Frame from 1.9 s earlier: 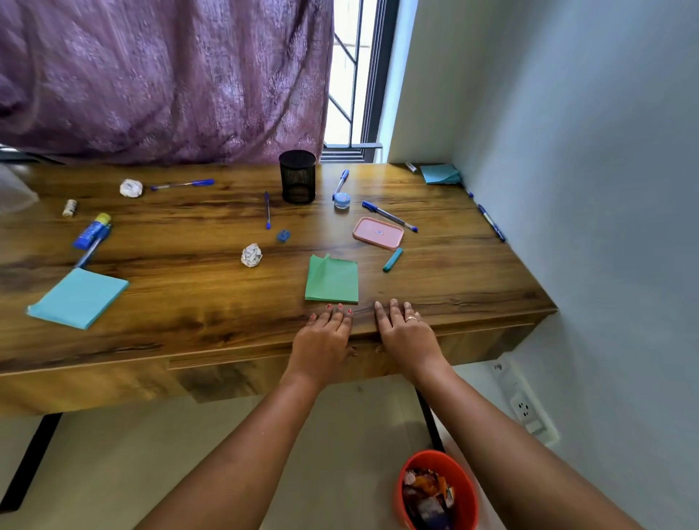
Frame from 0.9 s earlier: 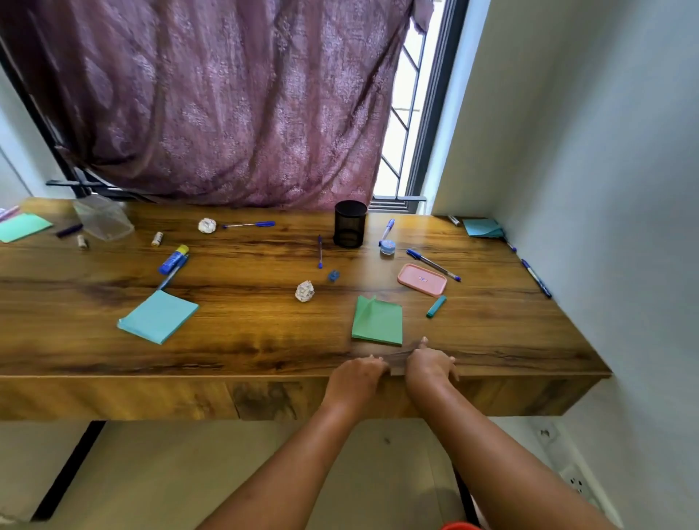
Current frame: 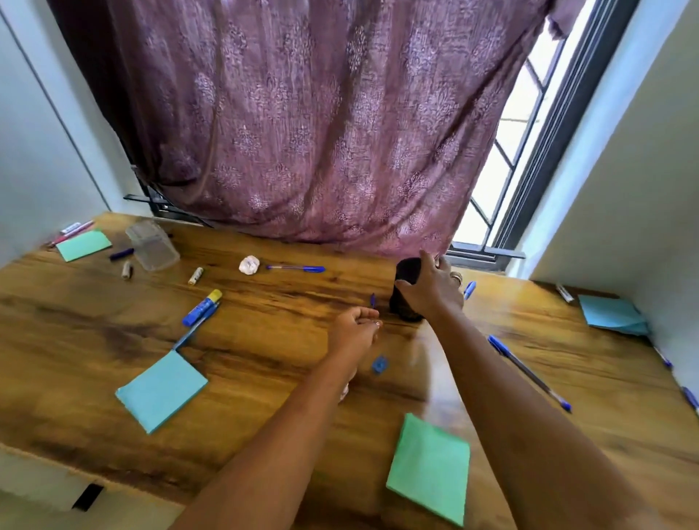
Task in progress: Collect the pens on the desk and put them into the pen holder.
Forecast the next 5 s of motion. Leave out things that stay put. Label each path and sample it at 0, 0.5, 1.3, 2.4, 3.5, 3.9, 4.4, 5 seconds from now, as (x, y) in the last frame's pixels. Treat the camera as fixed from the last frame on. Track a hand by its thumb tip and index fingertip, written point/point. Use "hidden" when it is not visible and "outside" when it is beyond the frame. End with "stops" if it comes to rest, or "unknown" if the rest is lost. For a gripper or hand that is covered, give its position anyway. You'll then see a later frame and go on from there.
black mesh pen holder: (406, 291) (420, 275) (425, 312) stops
slim blue ballpoint pen: (374, 302) (374, 302) (374, 302) (486, 250) (550, 343) (558, 347) (544, 346) (490, 346)
clear pen with blue cap: (467, 293) (467, 293) (467, 293) (565, 300) (642, 343) (635, 335) (625, 344) (557, 340)
dark blue pen with pale band: (691, 400) (691, 400) (691, 400) (691, 400) hidden hidden hidden (586, 364)
clear pen with blue ends: (659, 352) (659, 352) (659, 352) (659, 352) hidden hidden (632, 349) (573, 348)
left hand: (375, 324)/(378, 317) (410, 304)/(376, 285) (427, 333)/(418, 277) (485, 258)/(485, 262) (572, 348)/(577, 349) (585, 349)/(584, 351) (566, 347)/(571, 350) (506, 345)/(519, 340)
right hand: (400, 282)/(424, 253) (444, 257)/(432, 268) (459, 305)/(451, 300) (561, 307)/(560, 307) (652, 349)/(660, 346) (659, 348)/(660, 349) (626, 345)/(621, 355) (572, 360)/(566, 351)

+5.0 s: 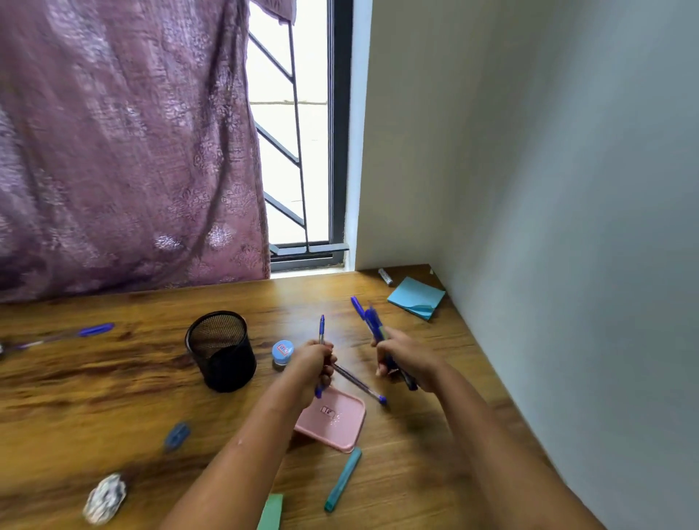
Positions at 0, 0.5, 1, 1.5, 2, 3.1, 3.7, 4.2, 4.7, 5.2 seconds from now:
slim blue ballpoint pen: (320, 355) (285, 382) (261, 364) (180, 304) (181, 285) hidden hidden hidden hidden hidden
clear pen with blue cap: (374, 331) (345, 360) (316, 333) (211, 297) (207, 280) hidden hidden hidden hidden hidden
grey pen with blue cap: (349, 377) (344, 375) (314, 339) (217, 303) (205, 283) hidden hidden hidden hidden hidden
dark blue pen with pale band: (392, 352) (348, 373) (317, 339) (207, 302) (197, 284) hidden hidden hidden hidden hidden
clear pen with blue ends: (380, 340) (340, 367) (318, 336) (219, 296) (211, 275) hidden hidden hidden hidden hidden
left hand: (323, 355)/(331, 349) (295, 371)/(300, 370) (278, 356)/(281, 350) (205, 287)/(217, 272) (191, 289)/(195, 270) (210, 308)/(201, 290) (220, 309)/(221, 290) (224, 303)/(224, 290) (218, 304)/(223, 284) (211, 306)/(222, 285)
right hand: (378, 355)/(371, 348) (338, 381)/(352, 372) (308, 340)/(305, 334) (203, 284)/(199, 278) (195, 269)/(187, 275) (213, 314)/(207, 300) (220, 312)/(224, 292) (221, 314)/(231, 282) (227, 309)/(224, 275) (228, 312)/(226, 273)

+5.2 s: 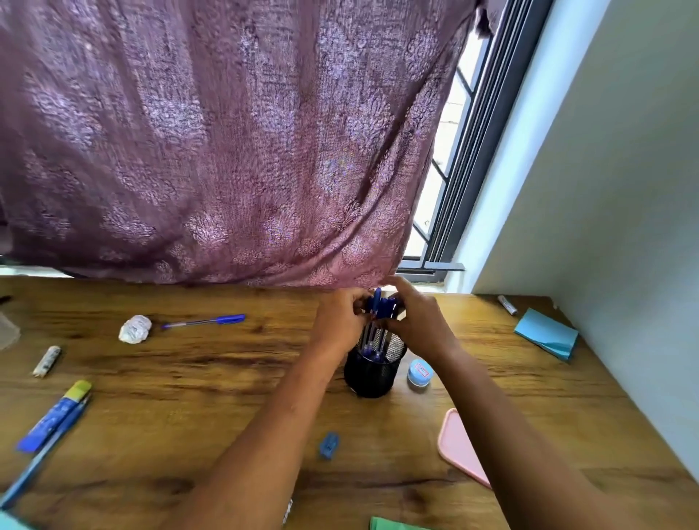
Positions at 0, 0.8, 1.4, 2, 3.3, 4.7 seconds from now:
black mesh pen holder: (374, 364) (369, 355) (254, 382) (138, 364) (115, 370) (115, 370)
clear ballpoint with bright blue cap: (203, 322) (203, 322) (203, 322) hidden (180, 298) (92, 322)
light blue pen: (45, 451) (45, 451) (45, 451) (45, 451) (45, 451) (76, 343)
left hand: (364, 315)/(375, 295) (351, 336)/(351, 335) (212, 369)/(215, 355) (65, 350)/(85, 348) (55, 382)/(36, 389) (69, 329)/(79, 321)
right hand: (378, 323)/(380, 283) (394, 344)/(390, 339) (280, 367)/(273, 367) (159, 331)/(140, 334) (190, 304)/(189, 302) (98, 315)/(98, 319)

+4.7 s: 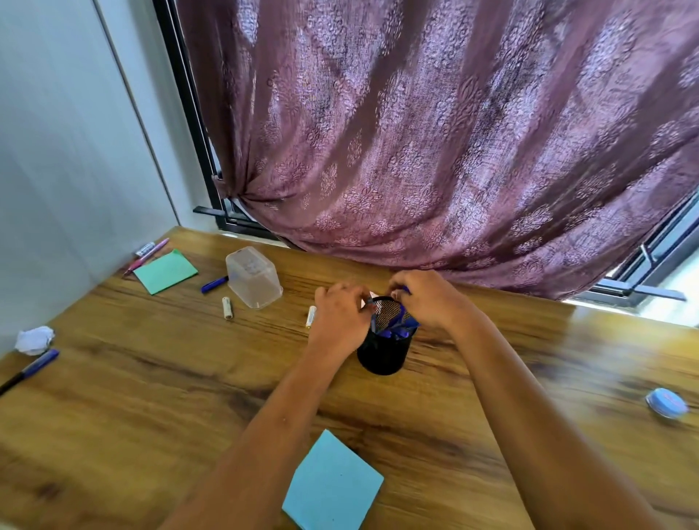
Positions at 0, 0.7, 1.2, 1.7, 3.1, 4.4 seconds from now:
clear ballpoint with bright blue cap: (393, 295) (390, 316) hidden hidden hidden hidden
left hand: (372, 297)/(371, 292) (377, 312)/(386, 302) (352, 332)/(376, 307) (501, 380)/(511, 354) outside (374, 299)/(380, 292)
right hand: (396, 290)/(387, 292) (399, 318)/(385, 322) (400, 304)/(388, 300) (503, 357)/(493, 344) outside (409, 261)/(397, 255)

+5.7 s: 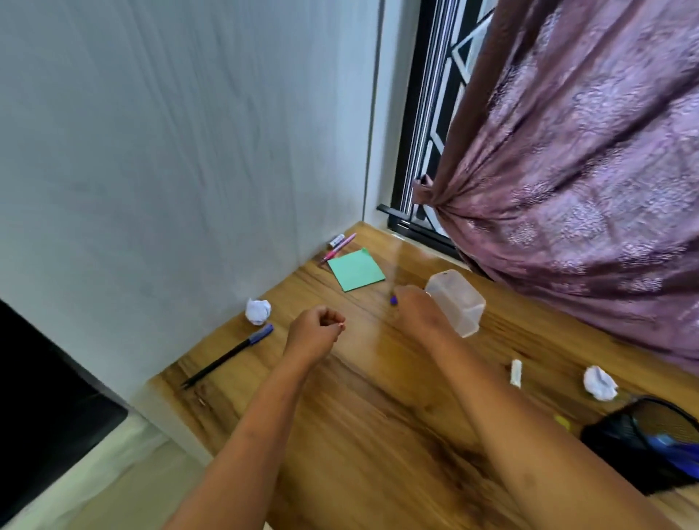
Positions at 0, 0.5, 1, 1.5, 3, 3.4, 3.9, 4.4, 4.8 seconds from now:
black pen with blue cap: (396, 299) (402, 288) (355, 273) (365, 259) outside outside outside outside (669, 421)
black pen with translucent blue cap: (227, 356) (227, 356) (254, 330) (267, 263) (577, 295) (671, 402) (688, 407) (656, 397) (643, 395)
pink pen: (337, 248) (337, 248) (337, 248) (337, 248) (696, 307) outside outside outside outside
left hand: (339, 324)/(346, 321) (279, 320)/(275, 316) (264, 334)/(261, 323) (284, 269)/(288, 260) (576, 285)/(576, 279) (671, 393)/(685, 399) (681, 400)/outside (643, 389)/(677, 381) (634, 403)/(632, 389)
right hand: (402, 304)/(395, 298) (374, 290)/(373, 286) (319, 259)/(318, 252) (339, 252)/(328, 246) outside outside outside outside (688, 404)/(673, 403)

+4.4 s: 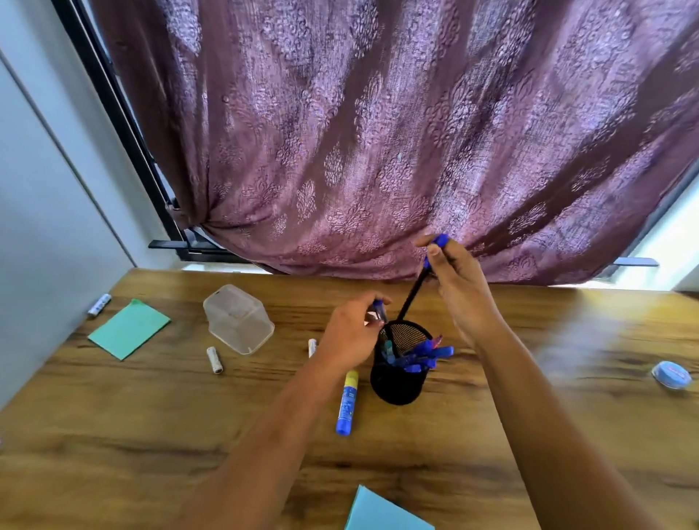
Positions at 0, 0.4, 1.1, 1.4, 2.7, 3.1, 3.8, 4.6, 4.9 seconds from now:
black mesh pen holder: (401, 364) (401, 364) (370, 354) (298, 392) outside outside outside outside outside
black pen with blue cap: (421, 279) (409, 332) (373, 315) (289, 347) outside outside outside outside outside
black pen with translucent blue cap: (384, 322) (383, 324) (327, 325) (245, 368) outside outside outside outside outside
pink pen: (435, 343) (402, 346) (338, 351) (306, 353) hidden hidden hidden hidden hidden
left hand: (378, 320)/(393, 303) (379, 333)/(378, 321) (343, 349)/(341, 335) (264, 392)/(264, 372) unknown
right hand: (430, 246)/(413, 246) (404, 317)/(400, 319) (384, 357)/(376, 323) (292, 441)/(302, 371) outside outside outside outside outside

